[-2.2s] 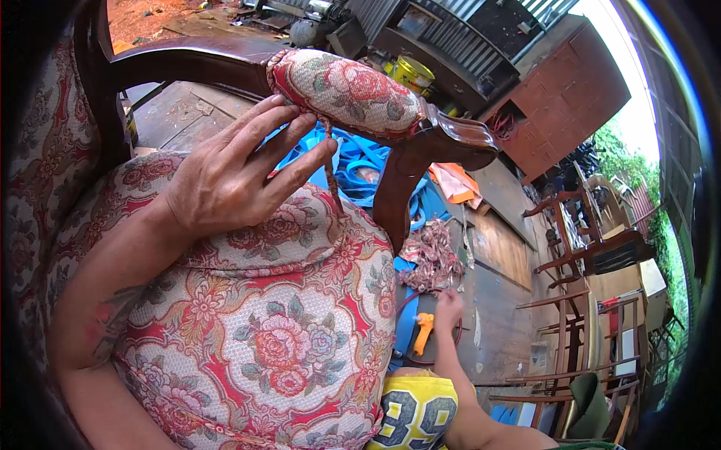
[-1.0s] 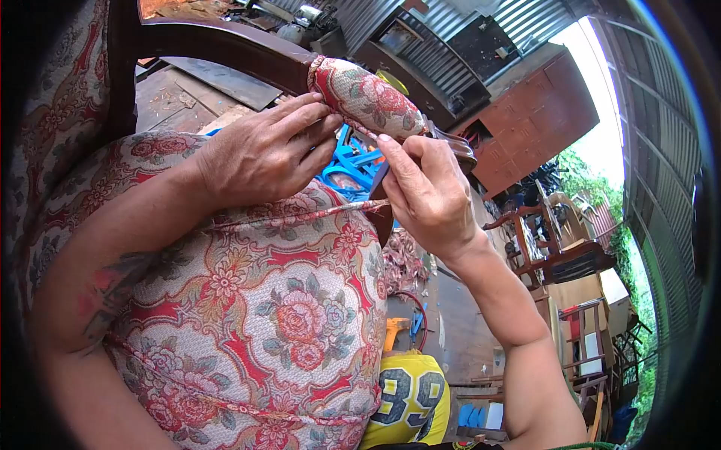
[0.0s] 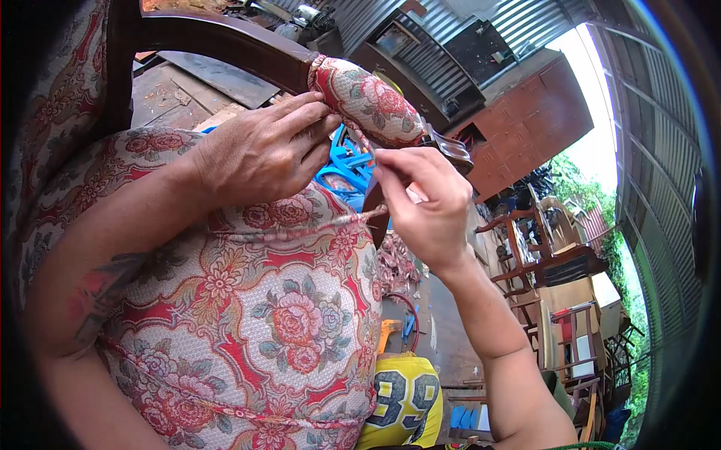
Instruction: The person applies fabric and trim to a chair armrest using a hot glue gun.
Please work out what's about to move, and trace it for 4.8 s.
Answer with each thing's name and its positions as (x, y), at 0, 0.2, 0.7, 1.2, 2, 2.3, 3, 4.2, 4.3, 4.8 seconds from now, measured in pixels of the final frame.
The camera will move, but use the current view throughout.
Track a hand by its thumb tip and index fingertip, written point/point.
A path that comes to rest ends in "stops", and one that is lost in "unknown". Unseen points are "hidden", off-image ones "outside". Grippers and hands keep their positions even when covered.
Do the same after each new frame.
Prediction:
floral fabric piping trim cord: (306, 231) (303, 215) (308, 197) (311, 195) (327, 194) (333, 191) (326, 198) (395, 313) (395, 315) (388, 324)
left hand: (302, 158)/(322, 135) (301, 157)/(323, 133) (301, 156)/(329, 130) (304, 160)/(345, 129) (313, 163)/(351, 122) (313, 161)/(348, 119) (314, 160)/(348, 122) (355, 229)/(377, 185) (328, 203)/(356, 154) (321, 206)/(365, 139)
right hand: (383, 168)/(385, 148) (384, 181)/(376, 154) (396, 171)/(379, 145) (395, 168)/(382, 142) (396, 167)/(382, 142) (396, 166)/(381, 140) (398, 172)/(386, 139) stops

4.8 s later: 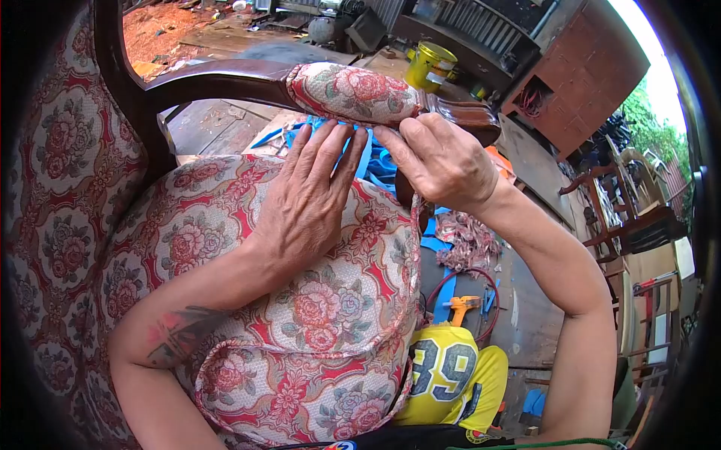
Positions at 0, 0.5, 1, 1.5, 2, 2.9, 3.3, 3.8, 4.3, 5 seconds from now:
floral fabric piping trim cord: (403, 309) (404, 309) (404, 308) (404, 309) (404, 310) (405, 314) (404, 312) (405, 311) (423, 307) (412, 233)
left hand: (338, 200)/(358, 130) (339, 191)/(365, 130) (336, 196)/(367, 128) (340, 192)/(365, 127) (346, 188)/(367, 128) (348, 188)/(370, 129) (350, 190)/(370, 128) (365, 196)/(375, 128) (373, 206)/(367, 130) (356, 219)/(357, 161)
right hand: (406, 153)/(388, 126) (407, 155)/(388, 127) (406, 153)/(388, 126) (407, 155)/(390, 127) (406, 156)/(393, 127) (406, 157)/(393, 127) (407, 155)/(393, 127) (458, 183)/(465, 163) (518, 210)/(518, 204) (477, 90)/(443, 114)

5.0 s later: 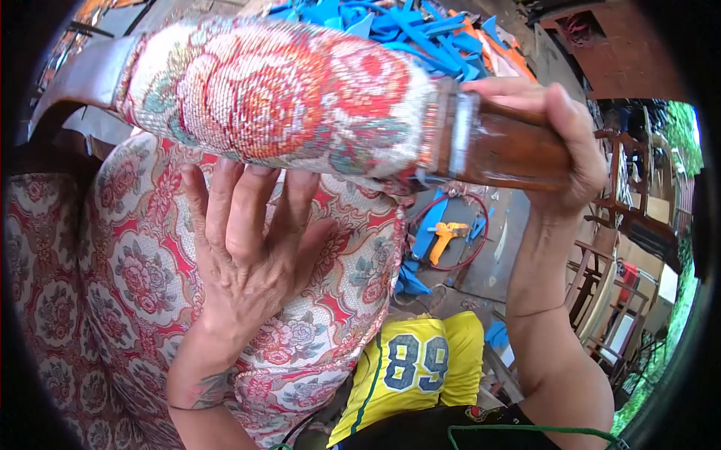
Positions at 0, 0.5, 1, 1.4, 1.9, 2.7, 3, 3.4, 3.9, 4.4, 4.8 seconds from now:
floral fabric piping trim cord: (377, 281) (391, 324) (369, 351) (358, 356) (351, 361) (355, 349) (353, 342) (354, 336) (358, 338) (357, 343) (358, 351)
left hand: (313, 222)/(304, 168) (310, 207)/(288, 137) (325, 217)/(322, 170) (326, 222)/(311, 172) (320, 218)/(311, 181) (293, 214)/(307, 169) (296, 210)/(310, 171) (298, 206)/(316, 166) (283, 205)/(309, 161) stops
right hand: (571, 92)/(484, 99) (566, 127)/(558, 76) (577, 115)/(521, 88) (589, 112)/(547, 94) (359, 216)/(389, 217) (336, 203)/(328, 182) (343, 202)/(322, 182) (336, 216)/(326, 158) (415, 215)/(439, 233) (346, 214)/(365, 196) (358, 221)/(353, 216)

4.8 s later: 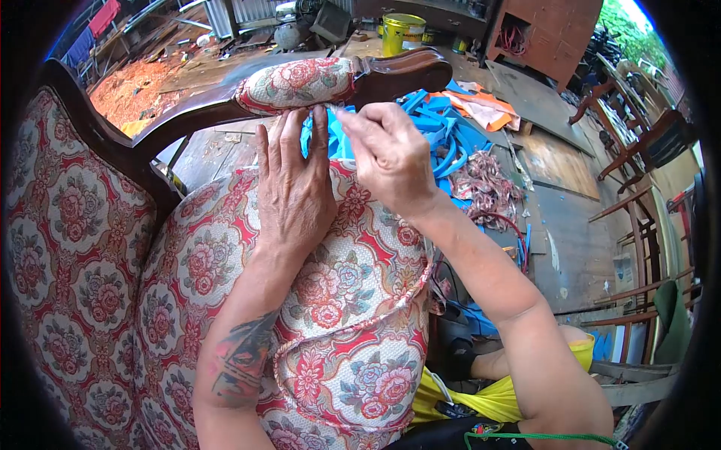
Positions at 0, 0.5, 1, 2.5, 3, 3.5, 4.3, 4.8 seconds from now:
floral fabric piping trim cord: (410, 295) (409, 290) (388, 295) (394, 289) (394, 291) (396, 285) (394, 286) (392, 290)
yellow hot glue gun: (499, 256) (499, 256) hidden (509, 157) (418, 168) (398, 171) (387, 164) (389, 164)
left hand: (319, 170)/(319, 107) (327, 157)/(324, 108) (313, 158)/(326, 113) (314, 160)/(321, 108) stops
right hand: (351, 132)/(341, 115) (355, 145)/(339, 119) (490, 175)/(488, 166) (486, 196)/(477, 165) (408, 208)/(406, 193) (388, 203)/(401, 181) (374, 195)/(392, 174) (377, 190)/(389, 171)

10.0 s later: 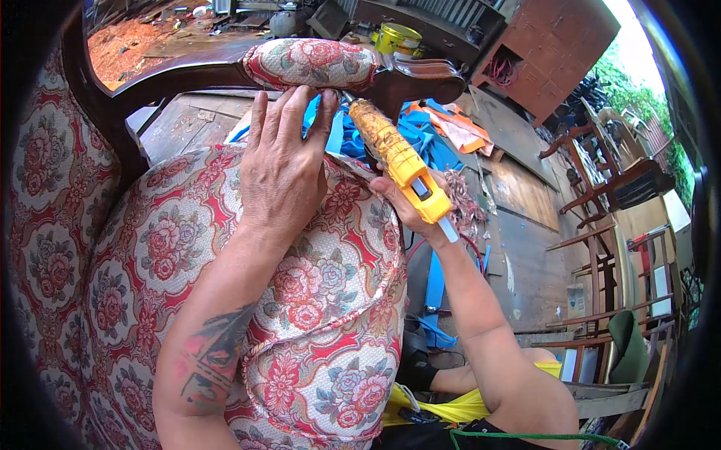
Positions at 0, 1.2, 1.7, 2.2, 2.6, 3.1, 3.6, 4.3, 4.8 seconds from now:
yellow hot glue gun: (400, 161) (405, 163) (407, 163) (409, 164) (412, 163) (413, 163) (414, 162) (433, 158) (442, 172)
right hand: (368, 189)/(382, 170) (371, 186)/(386, 170) (372, 186)/(386, 171) (373, 189)/(388, 177) (374, 189)/(389, 179) (376, 187)/(390, 177) (377, 187)/(388, 179) (395, 188)/(398, 167) (407, 208)/(427, 189)

